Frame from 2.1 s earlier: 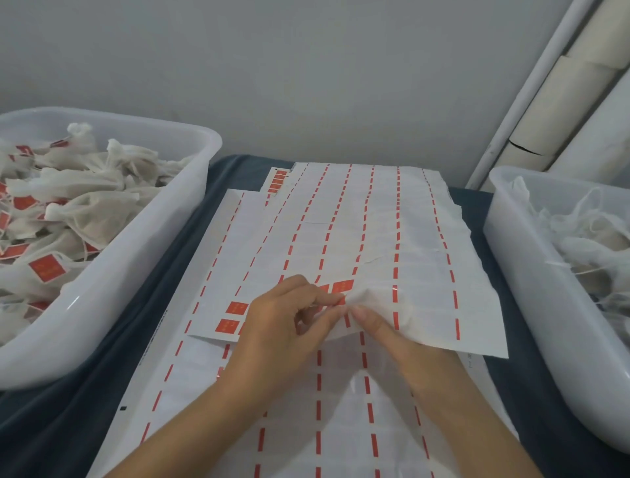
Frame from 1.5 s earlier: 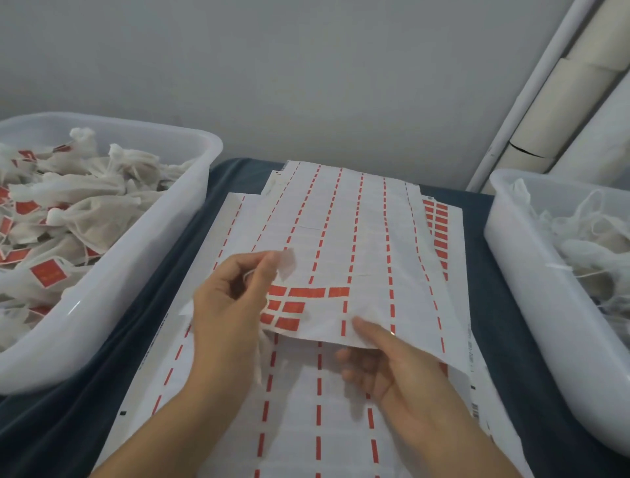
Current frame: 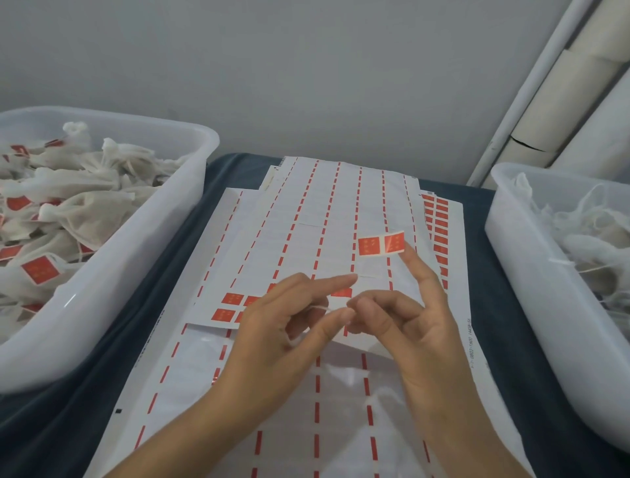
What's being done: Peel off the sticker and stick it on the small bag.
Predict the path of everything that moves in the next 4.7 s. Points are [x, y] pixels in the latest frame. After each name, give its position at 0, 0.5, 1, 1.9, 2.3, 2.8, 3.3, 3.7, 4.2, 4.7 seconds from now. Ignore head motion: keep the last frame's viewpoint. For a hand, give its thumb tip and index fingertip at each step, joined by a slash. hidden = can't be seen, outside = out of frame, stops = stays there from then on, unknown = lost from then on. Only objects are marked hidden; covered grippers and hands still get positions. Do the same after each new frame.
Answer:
red sticker: [381, 244] [362, 250] [367, 267] [355, 325] [354, 327] [345, 303] [351, 307] [352, 314] [340, 303] [343, 307]
small white drawstring bag: hidden hidden [284, 368] [283, 379] [283, 376] [284, 372] [295, 322] [298, 355] [303, 397] [307, 406]
left hand: [356, 311]/[363, 275] [349, 305]/[364, 269] [343, 305]/[351, 314] [351, 315]/[355, 330] [358, 318]/[358, 336] [342, 301]/[348, 309] [374, 317]/[344, 268] [352, 319]/[352, 293] [333, 301]/[349, 299] [337, 306]/[351, 315]
right hand: [358, 308]/[393, 240] [340, 326]/[375, 245] [366, 302]/[378, 256] [355, 320]/[349, 306] [350, 321]/[348, 308] [361, 300]/[346, 287] [366, 301]/[350, 302] [359, 311]/[359, 311] [346, 320]/[341, 302] [357, 314]/[349, 296]

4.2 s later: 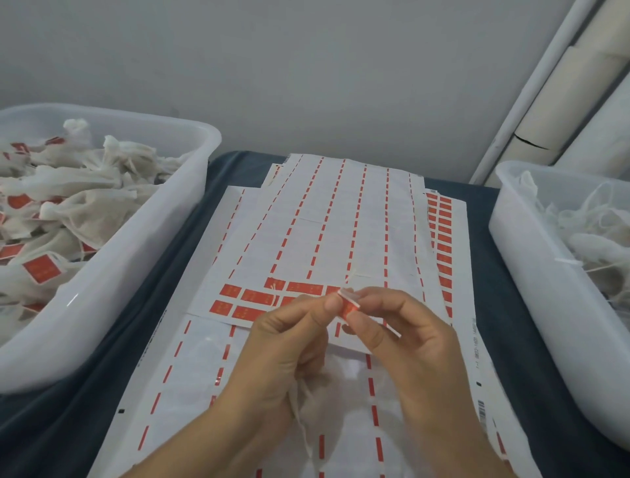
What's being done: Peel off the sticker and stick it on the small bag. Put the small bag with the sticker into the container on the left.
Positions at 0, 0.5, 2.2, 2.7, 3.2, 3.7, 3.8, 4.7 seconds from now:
small white drawstring bag: [309, 399] [314, 408] hidden hidden [16, 284] stops
small white drawstring bag: hidden hidden hidden hidden hidden hidden [369, 307] [341, 322]
left hand: [339, 301]/[355, 300] [343, 307]/[357, 315] unknown
right hand: [353, 321]/[348, 302] [364, 314]/[356, 296] unknown

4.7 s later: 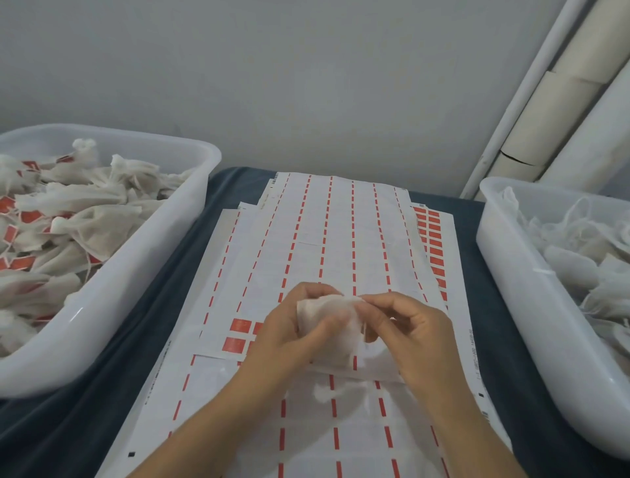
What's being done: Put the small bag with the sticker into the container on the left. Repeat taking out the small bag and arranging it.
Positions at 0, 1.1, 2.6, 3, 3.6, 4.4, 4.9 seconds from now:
small white drawstring bag: [331, 328] [317, 306] [347, 353] [354, 342] [345, 338] [376, 353] [353, 337]
left hand: [354, 308]/[347, 298] [311, 281]/[359, 311] [333, 298]/[368, 342] [342, 313]/[348, 337] [331, 303]/[330, 338] [359, 322]/[369, 351] [351, 324]/[358, 322]
right hand: [357, 308]/[353, 301] [326, 343]/[318, 346] [337, 340]/[322, 320] [346, 325]/[335, 318] [361, 319]/[362, 315] [360, 315]/[340, 318] [345, 323]/[331, 300]

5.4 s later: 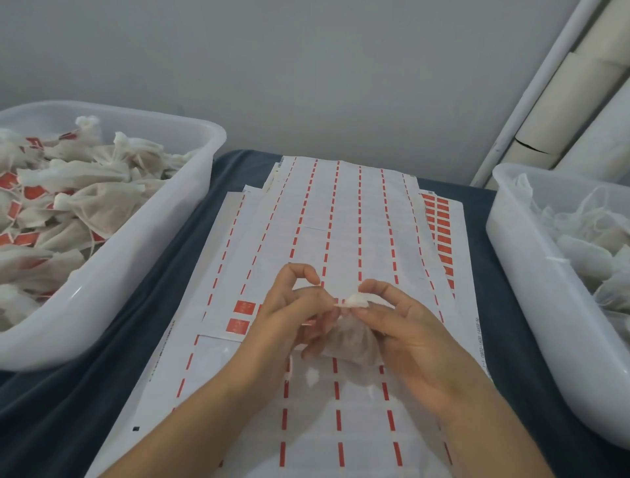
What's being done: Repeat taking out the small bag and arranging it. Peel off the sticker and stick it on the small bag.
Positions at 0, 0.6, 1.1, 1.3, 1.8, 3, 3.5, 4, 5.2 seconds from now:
white sticker sheet with red labels: [340, 248] [340, 248] [340, 248] [340, 248] [347, 248] [360, 245] [357, 243] [342, 246] [327, 246]
small white drawstring bag: [351, 333] [366, 320] [339, 337] [288, 325] hidden hidden [297, 294] [243, 301] [312, 302]
red sticker: hidden hidden hidden [333, 298] [333, 298] [333, 288] [335, 286] [268, 218] [407, 226]
left hand: [336, 298]/[324, 282] [350, 308]/[353, 313] [278, 244]/[289, 257] [273, 244]/[292, 259] [334, 295]/[339, 265] [342, 286]/[342, 292] [337, 279]/[334, 287] [251, 214]/[258, 230] [351, 313]/[365, 262]
right hand: [352, 309]/[344, 286] [357, 300]/[354, 272] [339, 320]/[330, 280] [369, 293]/[382, 264] [480, 256]/[439, 252] [357, 304]/[378, 269] [361, 298]/[383, 271] [376, 291]/[394, 274] [363, 279]/[404, 217]

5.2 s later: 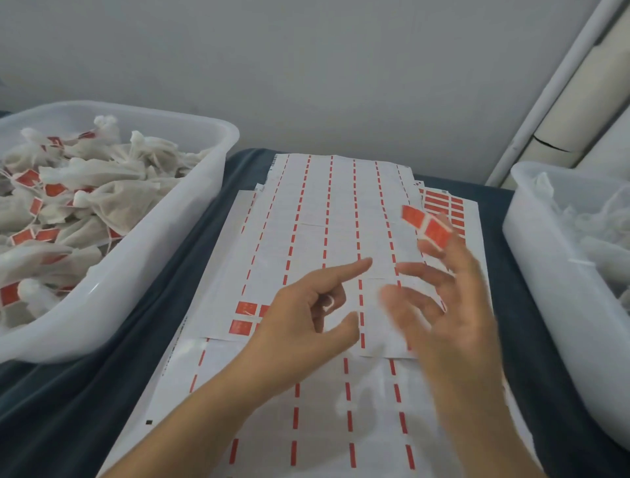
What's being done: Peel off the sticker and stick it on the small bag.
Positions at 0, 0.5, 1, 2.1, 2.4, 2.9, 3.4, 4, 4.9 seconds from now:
small white drawstring bag: [325, 302] [311, 332] [299, 360] [316, 329] [320, 350] [311, 357] [324, 349] [317, 352] [307, 356]
red sticker: [426, 226] [424, 230] [417, 245] [374, 321] [368, 311] [358, 293] [370, 298] [368, 304] [338, 276]
left hand: [365, 314]/[380, 262] [383, 328]/[404, 280] [345, 286]/[357, 300] [374, 318]/[376, 325] [361, 307]/[364, 317] [351, 293]/[356, 306] [363, 302]/[371, 307] [379, 321]/[375, 276] [338, 262]/[349, 280]
right hand: [378, 279]/[421, 217] [378, 295]/[425, 227] [412, 272]/[422, 241] [366, 320]/[360, 321] [367, 306]/[355, 286] [374, 309]/[367, 284] [380, 297]/[375, 293] [380, 302]/[377, 305] [381, 283]/[371, 279]

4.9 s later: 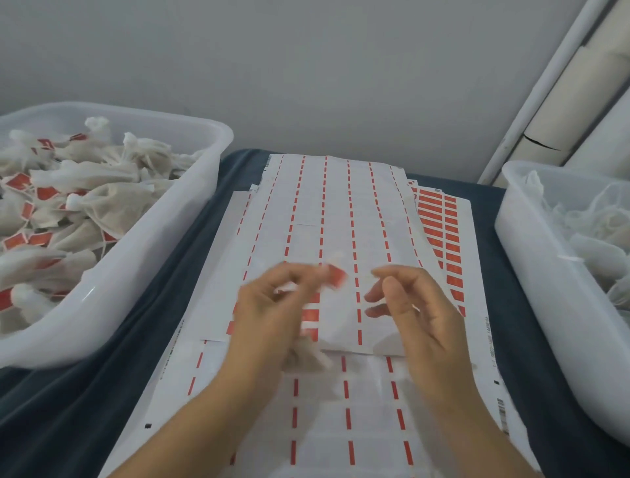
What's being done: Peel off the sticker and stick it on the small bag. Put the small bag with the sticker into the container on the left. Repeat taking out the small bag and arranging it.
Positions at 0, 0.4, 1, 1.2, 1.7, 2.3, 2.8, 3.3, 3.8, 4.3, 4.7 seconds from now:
small white drawstring bag: [307, 355] [203, 319] [40, 263] stops
small white drawstring bag: hidden hidden hidden hidden hidden hidden hidden hidden [568, 235] [342, 315] [333, 311]
loose white thread: hidden [289, 300] [292, 335] [305, 333] hidden hidden hidden hidden hidden hidden hidden
right hand: [377, 282]/[367, 279] [287, 355]/[279, 300] [299, 344]/[292, 315] [301, 335]/[302, 317] unknown

